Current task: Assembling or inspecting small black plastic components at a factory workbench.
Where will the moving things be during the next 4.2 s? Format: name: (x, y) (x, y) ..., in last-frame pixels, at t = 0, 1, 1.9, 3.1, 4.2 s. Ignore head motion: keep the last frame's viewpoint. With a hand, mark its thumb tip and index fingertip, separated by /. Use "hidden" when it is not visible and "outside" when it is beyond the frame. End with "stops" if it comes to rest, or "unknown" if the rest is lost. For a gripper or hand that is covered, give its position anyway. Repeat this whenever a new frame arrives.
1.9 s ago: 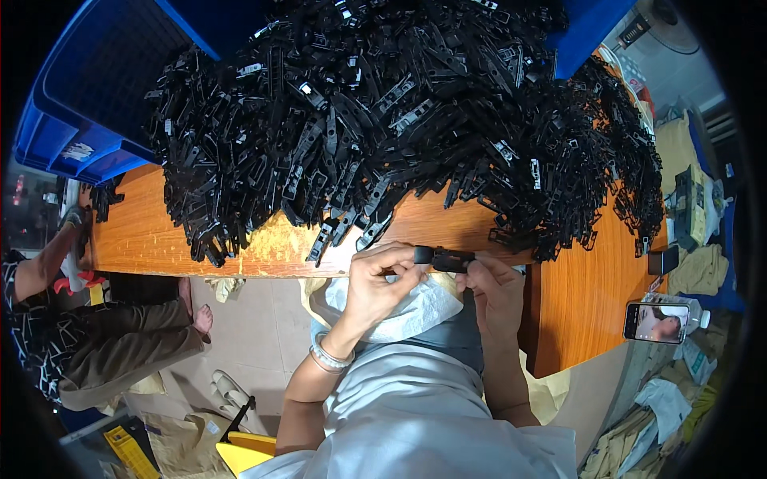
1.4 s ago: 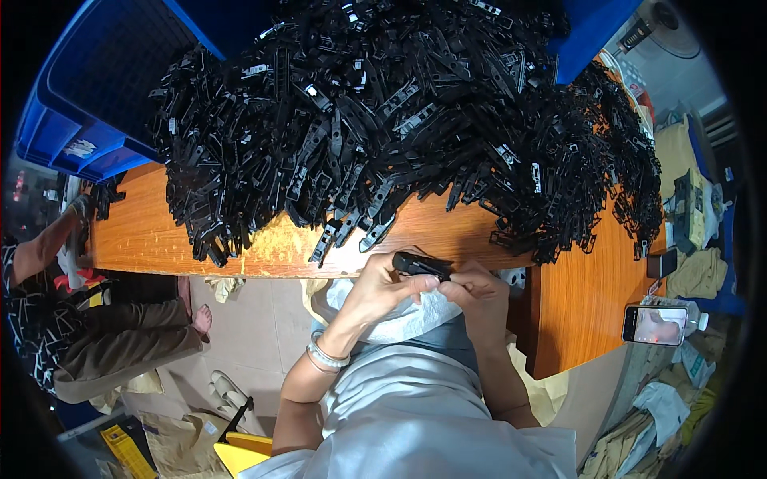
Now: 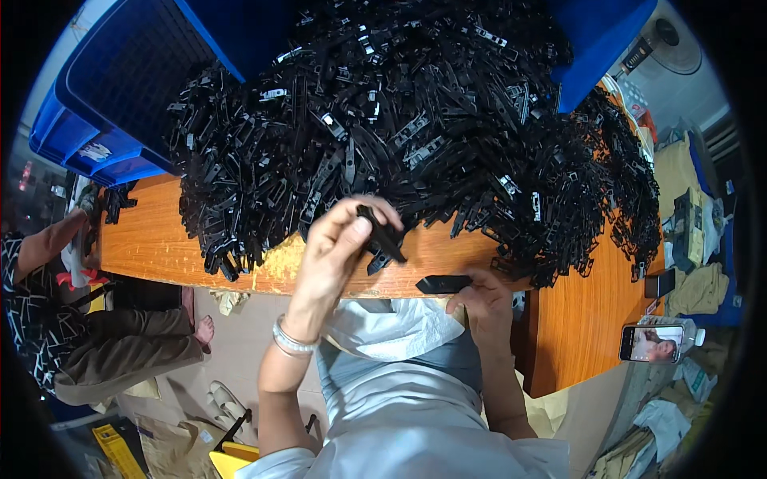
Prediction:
black plastic latch subassembly: (445, 284) (415, 304) hidden hidden hidden
black plastic lever: (439, 284) (411, 305) hidden hidden hidden
long black plastic housing: (381, 235) (414, 297) hidden hidden hidden
black plastic frame piece: hidden hidden hidden (267, 227) (402, 291)
left hand: (371, 219)/(386, 216) (421, 324)/(422, 287) (295, 226)/(288, 224) (279, 213)/(271, 217) (388, 287)/(405, 268)
right hand: (460, 293)/(454, 274) (437, 309)/(431, 285) (424, 315)/(419, 306) (482, 241)/(485, 228) (434, 304)/(424, 298)

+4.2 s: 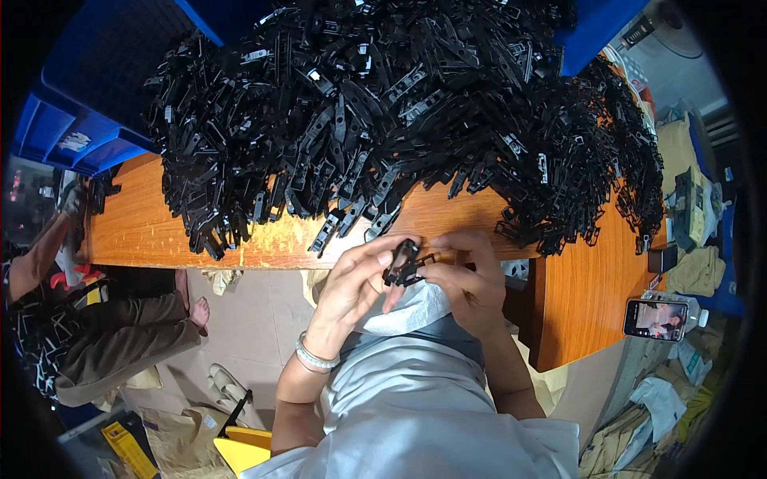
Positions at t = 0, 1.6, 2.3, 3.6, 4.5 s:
black plastic frame piece: (400, 260) (443, 257) (434, 244) (432, 243) (408, 271)
small black plastic clip: (417, 268) (447, 257) (438, 246) (435, 244) (413, 272)
black plastic lever: (325, 232) (325, 232) (325, 232) (325, 233) (397, 263)
pointed black plastic lever: (382, 223) (383, 223) (401, 219) hidden hidden
left hand: (384, 256)/(402, 234) (371, 253)/(372, 232) (370, 253)/(373, 231) (328, 244)/(314, 229) (368, 257)/(393, 251)
right hand: (436, 273)/(425, 267) (459, 264)/(455, 263) (448, 256)/(443, 247) (446, 258)/(440, 249) (429, 272)/(425, 276)

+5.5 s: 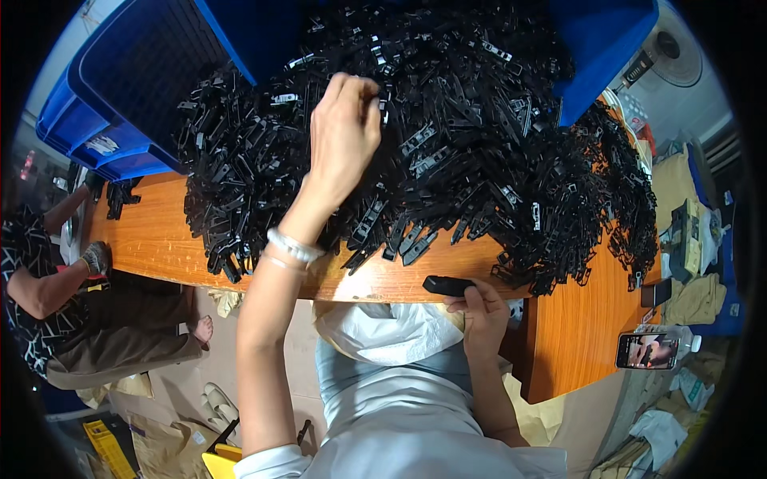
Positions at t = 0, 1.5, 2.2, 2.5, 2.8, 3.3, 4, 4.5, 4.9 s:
black plastic frame piece: (449, 286) (441, 291) (410, 312) (406, 317) (408, 315) hidden hidden hidden hidden
small black plastic clip: (454, 287) (445, 290) (415, 312) (410, 317) (412, 315) hidden hidden hidden hidden
black plastic lever: (445, 285) (436, 292) (407, 314) (403, 317) (404, 315) hidden hidden hidden hidden
long black plastic housing: hidden (433, 271) (408, 304) (404, 301) (407, 308) hidden hidden hidden hidden
black plastic frame piece: hidden hidden hidden hidden hidden hidden (371, 269) (404, 285) (413, 293)
small black plastic clip: hidden hidden hidden hidden hidden hidden (473, 266) (432, 280) (420, 298)
left hand: (376, 103)/(374, 98) (427, 286)/(435, 269) (408, 327)/(411, 294) (404, 327)/(404, 293) (405, 332)/(408, 298) (300, 227)/(294, 222) (389, 279)/(376, 250) (407, 302)/(410, 274) (415, 307)/(419, 280)
right hand: (468, 288)/(461, 281) (459, 294)/(462, 273) (426, 322)/(428, 291) (422, 323)/(426, 291) (427, 318)/(430, 296) (424, 321)/(416, 311) (474, 282)/(478, 275) (442, 292)/(443, 284) (433, 309)/(431, 297)

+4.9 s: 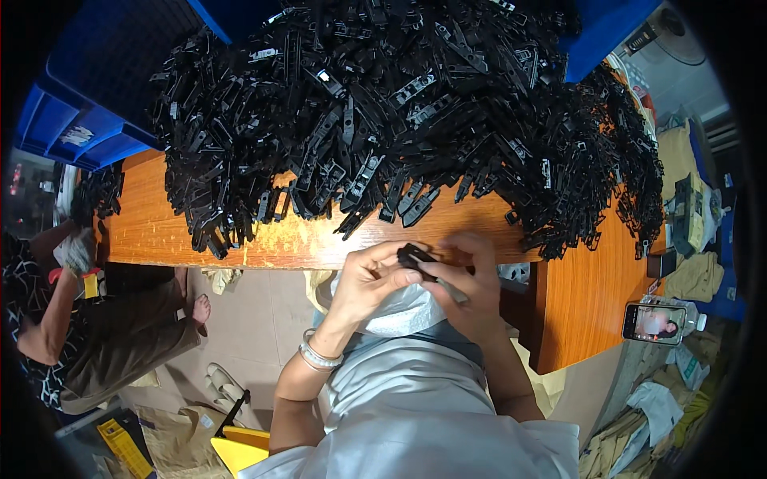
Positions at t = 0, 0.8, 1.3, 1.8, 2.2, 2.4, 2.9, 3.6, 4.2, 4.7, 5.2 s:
black plastic frame piece: (415, 259) (460, 242) (438, 247) (423, 251) (414, 257) (437, 243) (450, 241) (442, 240) (451, 239) (440, 254) (419, 270)
small black plastic clip: (423, 265) (463, 245) (443, 248) (429, 252) (421, 258) (443, 245) (455, 242) (447, 242) (456, 242) (445, 255) (424, 270)
black plastic lever: hidden hidden (371, 200) (415, 244) (406, 254) (432, 242) (446, 239) (438, 239) (447, 238) (435, 252) (414, 271)
long black plastic housing: hidden hidden hidden hidden hidden hidden hidden hidden (391, 74) (421, 241) (418, 249)
left hand: (418, 275)/(421, 244) (357, 202)/(351, 196) (363, 222)/(358, 218) (391, 234)/(403, 262) (427, 267)/(425, 268) (434, 239)/(431, 243) (407, 83)/(408, 76) (381, 53)/(397, 35) (397, 85)/(400, 62) (387, 258)/(409, 215) (409, 287)/(411, 241)
right hand: (438, 276)/(435, 263) (469, 259)/(469, 248) (452, 262)/(453, 248) (443, 261)/(442, 255) (430, 269)/(434, 251) (454, 254)/(452, 237) (468, 249)/(463, 238) (462, 250)/(458, 238) (468, 248)/(463, 237) (459, 266)/(463, 243) (443, 274)/(446, 247)

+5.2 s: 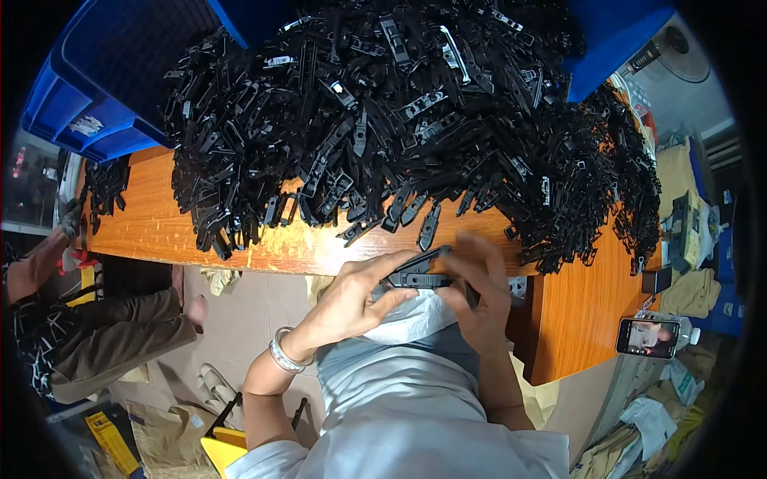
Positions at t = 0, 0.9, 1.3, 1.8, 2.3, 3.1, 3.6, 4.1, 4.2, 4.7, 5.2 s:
black plastic frame piece: hidden hidden hidden (379, 244) (425, 278) (480, 273) (466, 275) (449, 275) (463, 265) (460, 272) (454, 269)
small black plastic clip: hidden hidden hidden (497, 245) (436, 277) (485, 274) (472, 276) (455, 277) (468, 268) (465, 274) (458, 271)
black plastic lever: hidden hidden hidden (468, 241) (468, 241) (461, 239) (454, 268) (444, 272) (459, 263) (457, 270) (450, 268)
long black plastic housing: (394, 41) (394, 41) (394, 41) (394, 41) (394, 41) (394, 41) (394, 41) (394, 41) (394, 41) (397, 31) (382, 163)
left hand: (410, 296)/(414, 251) (288, 220)/(282, 215) (309, 232)/(303, 226) (377, 255)/(367, 232) (425, 293)/(428, 263) (446, 261)/(441, 249) (456, 276)/(460, 280) (460, 284)/(455, 289) (461, 258)/(457, 259) (400, 34)/(383, 30) (402, 163)/(401, 138)
right hand: (444, 285)/(448, 258) (434, 295)/(430, 283) (503, 250)/(509, 237) (483, 264)/(487, 253) (450, 292)/(448, 280) (493, 282)/(494, 275) (471, 289)/(480, 280) (463, 289)/(468, 267) (473, 282)/(473, 266) (478, 284)/(473, 271) (472, 281)/(469, 265)

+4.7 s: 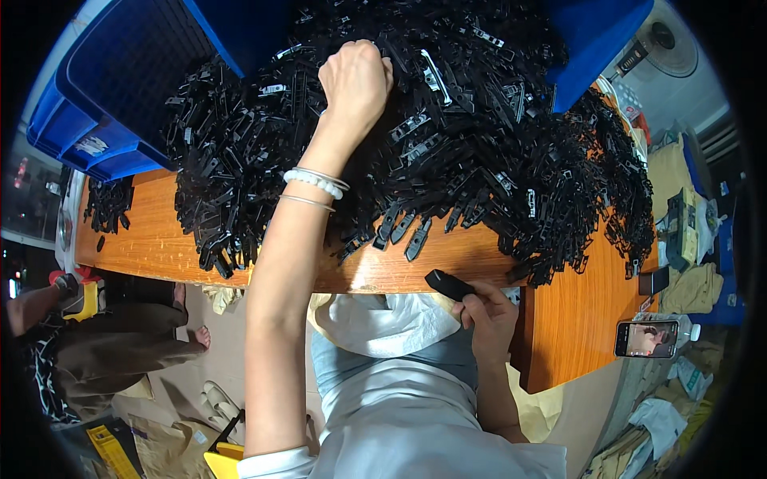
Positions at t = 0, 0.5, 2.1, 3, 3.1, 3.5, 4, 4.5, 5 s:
long black plastic housing: (381, 57) (369, 186) hidden hidden hidden hidden hidden hidden hidden
black plastic frame piece: hidden hidden (301, 230) (386, 269) (390, 270) (403, 272) (404, 285) (403, 304) (449, 296)
small black plastic clip: hidden hidden hidden (495, 273) (475, 262) (456, 263) (432, 284) (410, 300) (455, 296)
left hand: (385, 59)/(369, 56) (388, 185)/(387, 161) (299, 254)/(299, 233) (389, 278)/(381, 270) (395, 278)/(387, 270) (405, 288)/(393, 278) (403, 298)/(397, 263) (392, 282)/(419, 288) (421, 268)/(418, 257)
right hand: (468, 296)/(463, 283) (461, 293)/(458, 278) (419, 312)/(408, 302) (490, 277)/(502, 267) (472, 279)/(481, 269) (458, 272)/(471, 262) (442, 294)/(448, 279) (435, 310)/(418, 301) (456, 308)/(454, 299)

